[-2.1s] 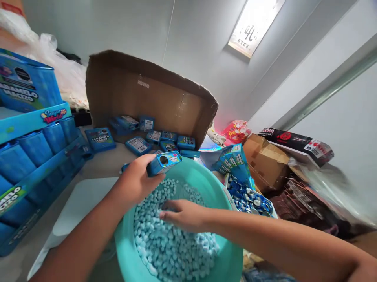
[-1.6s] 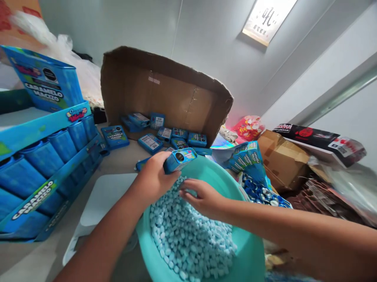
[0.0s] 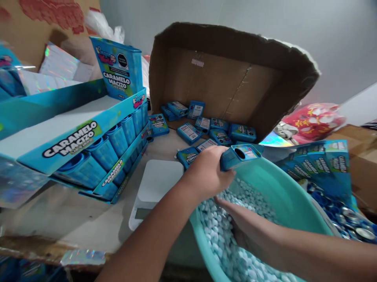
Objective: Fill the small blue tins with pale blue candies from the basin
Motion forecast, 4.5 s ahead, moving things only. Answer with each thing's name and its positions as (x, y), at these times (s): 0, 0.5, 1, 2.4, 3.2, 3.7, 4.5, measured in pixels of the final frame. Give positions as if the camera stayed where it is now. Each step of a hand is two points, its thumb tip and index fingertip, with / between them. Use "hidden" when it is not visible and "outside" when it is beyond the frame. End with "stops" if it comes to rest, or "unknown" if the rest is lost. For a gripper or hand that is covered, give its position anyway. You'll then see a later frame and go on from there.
small blue candy tin: (240, 157) (239, 151) (238, 157) (249, 195) (247, 196) (246, 194) (248, 197)
handful of pale blue candies: hidden hidden hidden (284, 172) (283, 177) (290, 179) (309, 179)
left hand: (231, 169)/(236, 164) (233, 164)/(236, 148) (229, 172)/(233, 156) (245, 212)/(256, 202) (251, 209)/(270, 190) (250, 208)/(264, 201) (248, 208)/(262, 199)
right hand: (214, 198)/(209, 205) (221, 177)/(213, 174) (214, 192)/(197, 199) (295, 151)/(286, 148) (304, 148)/(294, 159) (326, 147)/(303, 163) (326, 150)/(308, 170)

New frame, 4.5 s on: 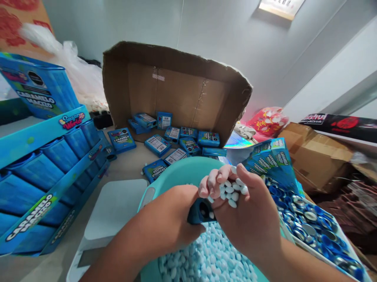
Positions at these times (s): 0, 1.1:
small blue candy tin: (201, 211) (193, 180)
handful of pale blue candies: (230, 192) (200, 175)
left hand: (201, 224)/(214, 211) (195, 191)/(200, 171)
right hand: (240, 160)/(227, 183) (209, 171)/(202, 165)

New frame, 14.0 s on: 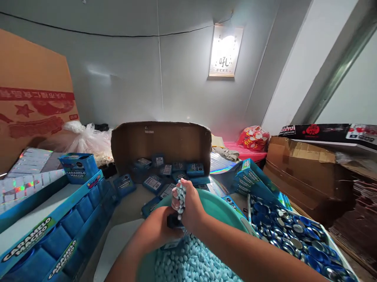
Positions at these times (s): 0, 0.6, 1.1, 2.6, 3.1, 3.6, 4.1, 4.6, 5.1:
small blue candy tin: (175, 222) (174, 229) (176, 229) (171, 228) stops
handful of pale blue candies: (180, 197) (182, 206) (182, 208) (181, 205) (182, 207) (181, 207) (179, 211) (181, 208) (179, 211)
left hand: (181, 234)/(187, 225) (183, 240)/(184, 232) (184, 241)/(184, 237) (182, 236)/(185, 226) (181, 234)/(183, 228) (182, 235)/(184, 225) (183, 234)/(184, 222) stops
right hand: (181, 181)/(179, 188) (182, 189)/(182, 197) (183, 190)/(181, 202) (181, 190)/(182, 200) (181, 191)/(181, 201) (180, 192)/(180, 201) (178, 192)/(178, 200) (184, 188)/(177, 200) (180, 190)/(175, 200)

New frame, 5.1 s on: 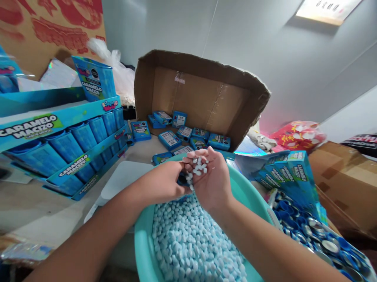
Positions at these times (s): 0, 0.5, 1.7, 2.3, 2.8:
small blue candy tin: (184, 179) (185, 180) (177, 190) stops
handful of pale blue candies: (199, 167) (198, 164) (198, 163) (187, 170) (186, 174)
left hand: (193, 191)/(197, 178) (193, 190)/(196, 178) (185, 169)/(198, 158) (181, 143)/(194, 156) (187, 144)/(194, 163)
right hand: (208, 146)/(199, 154) (216, 143)/(203, 155) (219, 140)/(203, 154) (204, 144)/(188, 163) (203, 144)/(183, 163)

